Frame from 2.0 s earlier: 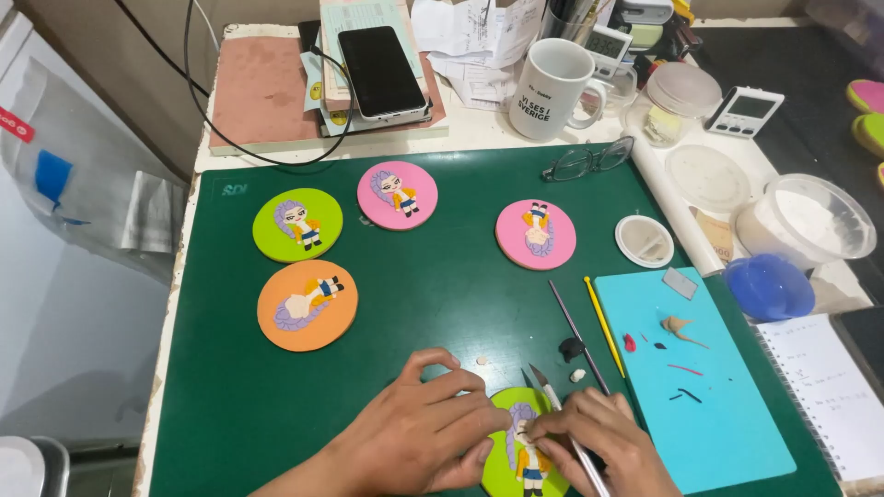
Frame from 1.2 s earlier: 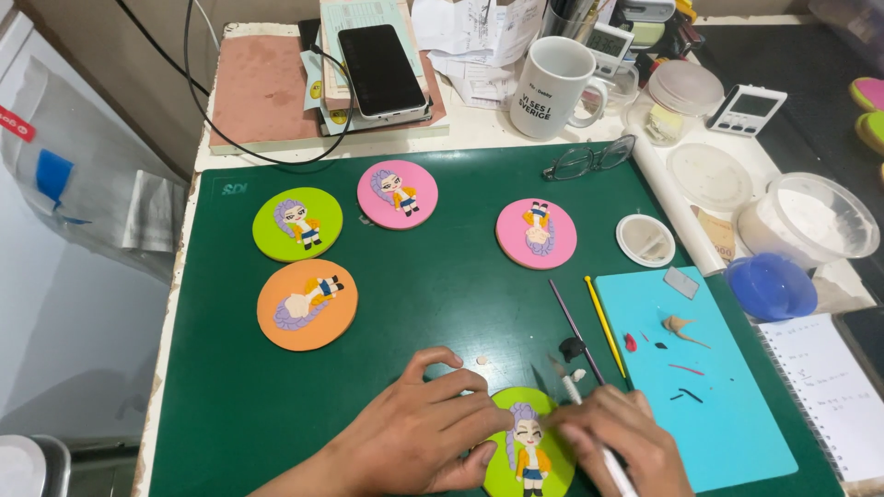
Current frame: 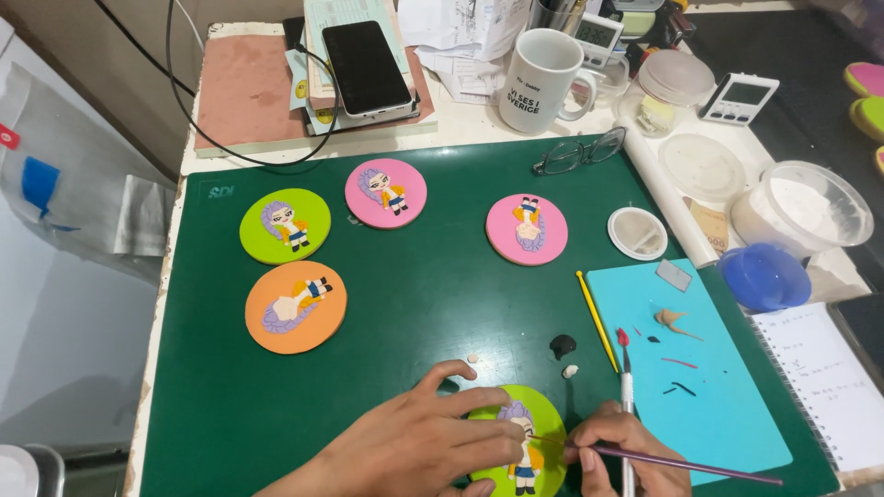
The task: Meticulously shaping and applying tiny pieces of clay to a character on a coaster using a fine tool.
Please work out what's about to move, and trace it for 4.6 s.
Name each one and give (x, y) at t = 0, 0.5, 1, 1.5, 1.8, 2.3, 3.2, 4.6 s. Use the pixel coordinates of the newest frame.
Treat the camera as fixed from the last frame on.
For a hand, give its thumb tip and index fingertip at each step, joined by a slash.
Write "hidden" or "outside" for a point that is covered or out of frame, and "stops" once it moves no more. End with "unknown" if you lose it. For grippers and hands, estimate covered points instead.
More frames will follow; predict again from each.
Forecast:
silver craft knife: (627, 421) (617, 421) (621, 420) (627, 421) (642, 418) (653, 412) (640, 415) (614, 426)
thin purple paintbrush: (660, 461) (644, 452) (648, 454) (657, 453) (673, 448) (670, 381) (580, 378) (569, 375)
left hand: (494, 477)/(513, 458) (493, 473)/(511, 455) (496, 476)/(508, 454) (495, 475)/(508, 459) (495, 472)/(506, 458) (497, 480)/(517, 453) (497, 471)/(515, 449) (498, 461)/(514, 438)
right hand: (585, 434)/(568, 446) (574, 437)/(567, 447) (576, 439)/(567, 446) (582, 438)/(575, 446) (598, 431)/(589, 436) (612, 400)/(612, 410) (588, 409)/(590, 418) (574, 446)/(572, 458)

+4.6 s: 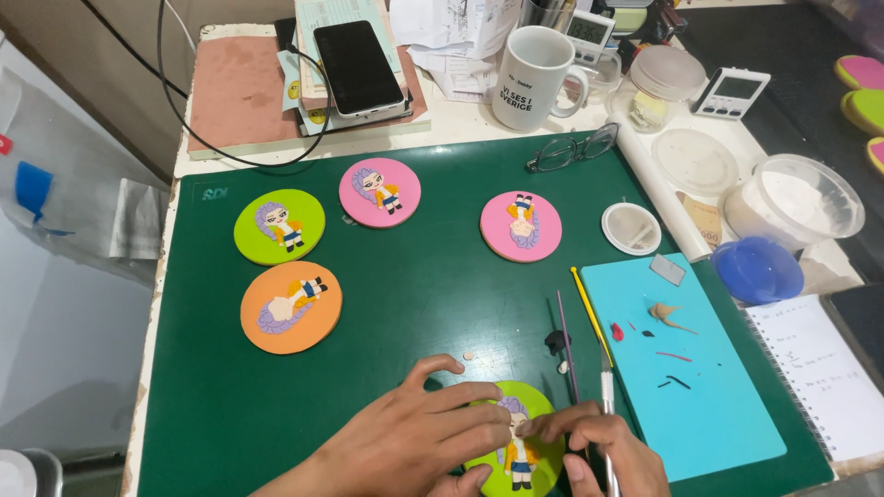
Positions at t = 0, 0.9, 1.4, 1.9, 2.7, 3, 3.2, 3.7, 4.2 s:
silver craft knife: (609, 421) (616, 418) (578, 422) (585, 422) (581, 422) (607, 419) (610, 422) (594, 427) (604, 423)
right hand: (570, 442)/(569, 454) (580, 436)/(578, 450) (549, 447)/(559, 470) (564, 445)/(563, 474) (562, 445)/(559, 468) (579, 438)/(565, 448) (582, 435)/(562, 443) (564, 446)/(555, 466) (576, 442)/(558, 447)

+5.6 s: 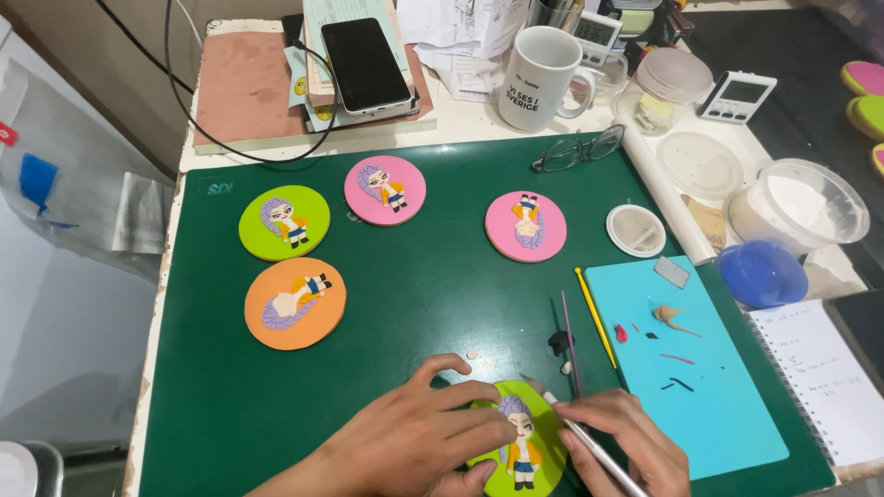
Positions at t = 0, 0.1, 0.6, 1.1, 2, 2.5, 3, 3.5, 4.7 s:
silver craft knife: (586, 439) (608, 451) (609, 470) (605, 467) (608, 467) (609, 467) (609, 467) (613, 463) (604, 467)
right hand: (560, 427)/(557, 411) (567, 429)/(557, 416) (549, 443)/(543, 447) (548, 435)/(543, 448) (553, 437)/(544, 447) (553, 438)/(544, 448) (560, 436)/(547, 447) (558, 434)/(551, 446) (556, 438)/(543, 448)

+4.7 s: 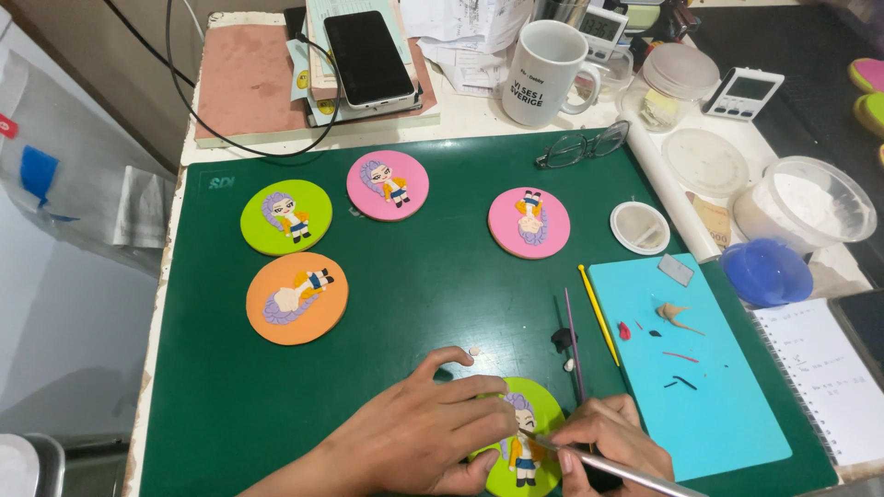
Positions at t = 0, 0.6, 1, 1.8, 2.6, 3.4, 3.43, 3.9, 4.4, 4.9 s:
silver craft knife: (608, 465) (608, 466) (610, 467) (626, 460) (639, 370) (619, 369) (624, 369) (595, 417) (603, 403) (590, 415)
small white clay lump: (569, 363) (569, 363) (569, 363) (569, 363) (569, 363) (567, 367) (569, 369) (511, 410) (510, 406) (495, 420)
left hand: (496, 444)/(510, 429) (498, 451)/(512, 433) (497, 449)/(516, 433) (497, 440)/(516, 435) (466, 360)/(471, 343) (473, 385)/(490, 370) (478, 387)/(494, 371) (513, 416)/(492, 408) (505, 404)/(496, 411) (490, 417)/(482, 424)
right hand: (560, 435)/(546, 445) (556, 434)/(546, 446) (560, 433)/(546, 447) (582, 428)/(570, 436) (596, 370)/(579, 351) (577, 386)/(609, 393) (576, 388)/(610, 396) (515, 415)/(560, 461) (527, 417)/(577, 448) (509, 409)/(551, 483)

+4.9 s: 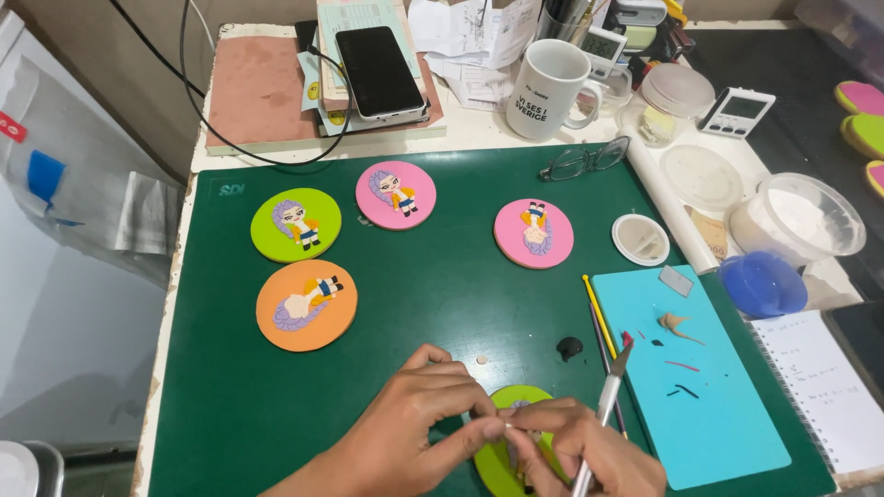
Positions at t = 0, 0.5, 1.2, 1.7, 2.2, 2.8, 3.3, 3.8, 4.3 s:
small white clay lump: (507, 425) (486, 426) (492, 417) (495, 418) (493, 408) (493, 410) (493, 407) (501, 411) (493, 401)
left hand: (502, 422)/(493, 429) (486, 424)/(486, 439) (495, 431)/(483, 426) (494, 416)/(489, 439) (492, 409)/(492, 431) (493, 415)/(486, 416) (493, 411)/(486, 413) (503, 418)/(502, 410) (493, 404)/(489, 402)
right hand: (519, 415)/(563, 486) (497, 426)/(557, 472) (509, 417)/(559, 470) (502, 421)/(557, 475) (533, 409)/(553, 450) (519, 411)/(500, 417) (531, 413)/(509, 409) (530, 409)/(506, 411) (524, 409)/(513, 411)

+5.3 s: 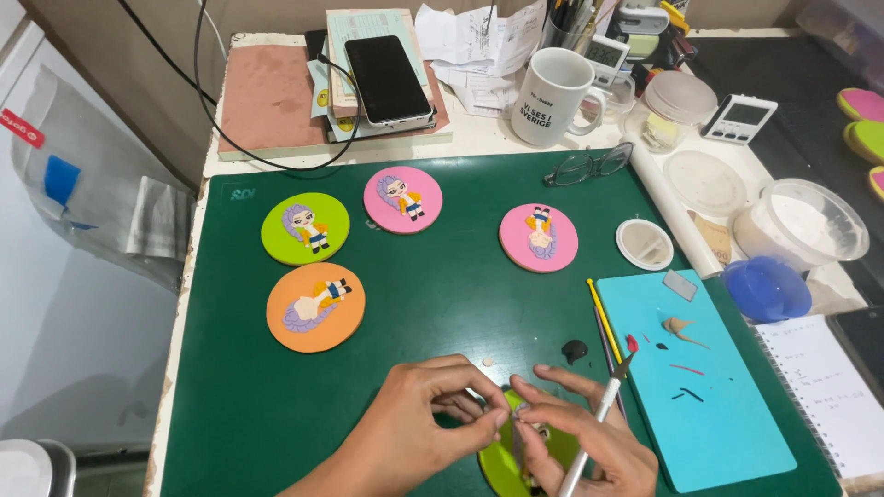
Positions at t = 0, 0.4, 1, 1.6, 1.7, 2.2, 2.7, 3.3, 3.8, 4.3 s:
right hand: (526, 414)/(514, 414) (538, 413)/(514, 407) (528, 411)/(508, 395) (521, 412)/(505, 397) (521, 415)/(504, 405) (518, 415)/(514, 413) (529, 411)/(510, 415) (526, 408)/(509, 422) (526, 405)/(506, 405) (519, 407)/(512, 423)

